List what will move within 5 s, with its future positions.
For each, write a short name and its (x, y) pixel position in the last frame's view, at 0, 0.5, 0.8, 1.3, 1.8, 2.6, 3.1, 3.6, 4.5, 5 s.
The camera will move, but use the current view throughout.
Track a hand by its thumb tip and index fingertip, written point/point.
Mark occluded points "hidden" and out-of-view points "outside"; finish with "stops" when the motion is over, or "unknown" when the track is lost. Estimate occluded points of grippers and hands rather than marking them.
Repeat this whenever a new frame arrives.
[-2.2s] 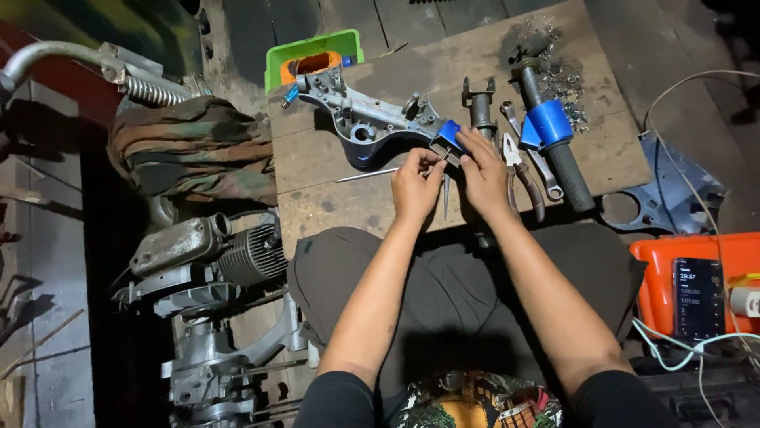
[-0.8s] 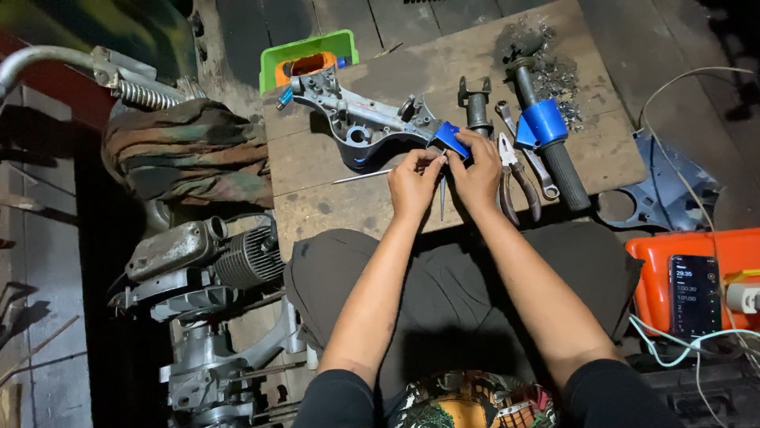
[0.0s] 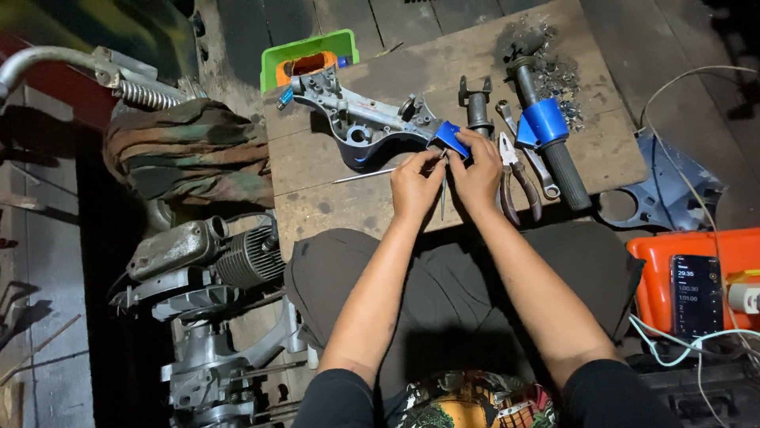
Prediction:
long thin metal screwdriver shaft: (375, 174) (375, 174) (375, 174) (375, 174) (375, 174) (375, 174) (375, 174) (381, 172) (389, 195) (397, 194)
left hand: (442, 162)/(439, 155) (442, 158)/(437, 158) (444, 158)/(435, 156) (443, 157)/(438, 156) (443, 160)/(439, 152) (447, 158)/(437, 156) (445, 158)/(442, 154) (402, 172)/(399, 160) (419, 176)/(419, 172) (425, 173)/(425, 170)
right hand: (451, 150)/(456, 137) (450, 150)/(456, 138) (450, 149)/(456, 137) (450, 149)/(456, 137) (455, 171)/(456, 136) (451, 181)/(457, 134) stops

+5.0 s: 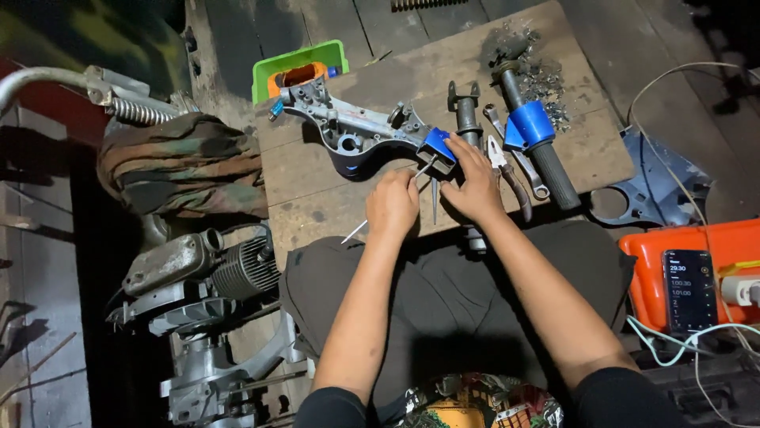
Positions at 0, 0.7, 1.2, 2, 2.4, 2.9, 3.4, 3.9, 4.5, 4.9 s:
long thin metal screwdriver shaft: (386, 202) (387, 202) (392, 206) (397, 199) (406, 202) (403, 195) (405, 195) (400, 197) stops
left hand: (414, 180)/(414, 177) (410, 179)/(411, 176) (414, 181)/(414, 178) (373, 227)/(365, 237) (379, 234)/(379, 236) (406, 200)/(405, 196) (408, 199)/(405, 199) (407, 199)/(401, 187) (413, 205)/(406, 205) (407, 203)/(399, 203)
right hand: (444, 185)/(445, 141) (444, 185)/(445, 140) (449, 180)/(446, 140) (422, 173)/(423, 164) (432, 177)/(423, 191) (423, 160)/(410, 168) (424, 162)/(420, 177) (417, 163)/(412, 172) (412, 170)/(410, 179) (412, 165)/(405, 175)

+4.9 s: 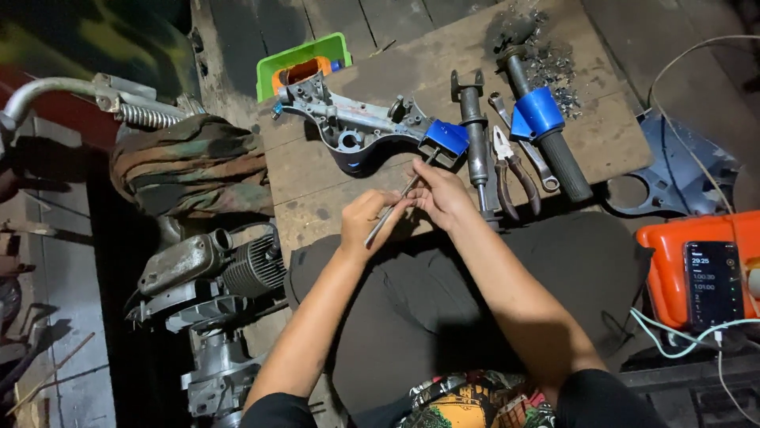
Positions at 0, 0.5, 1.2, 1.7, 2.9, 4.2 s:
long thin metal screwdriver shaft: (401, 196) (400, 196) (400, 196) (401, 197) (404, 198) (401, 213)
left hand: (409, 200)/(401, 200) (406, 199)/(395, 201) (405, 195)/(399, 195) (405, 195)/(399, 194) (388, 208)/(382, 176) (376, 175)/(314, 146)
right hand: (415, 159)/(409, 169) (413, 163)/(414, 172) (413, 156)/(413, 167) (415, 163)/(415, 173) (411, 170)/(405, 184) (386, 209)/(384, 221)

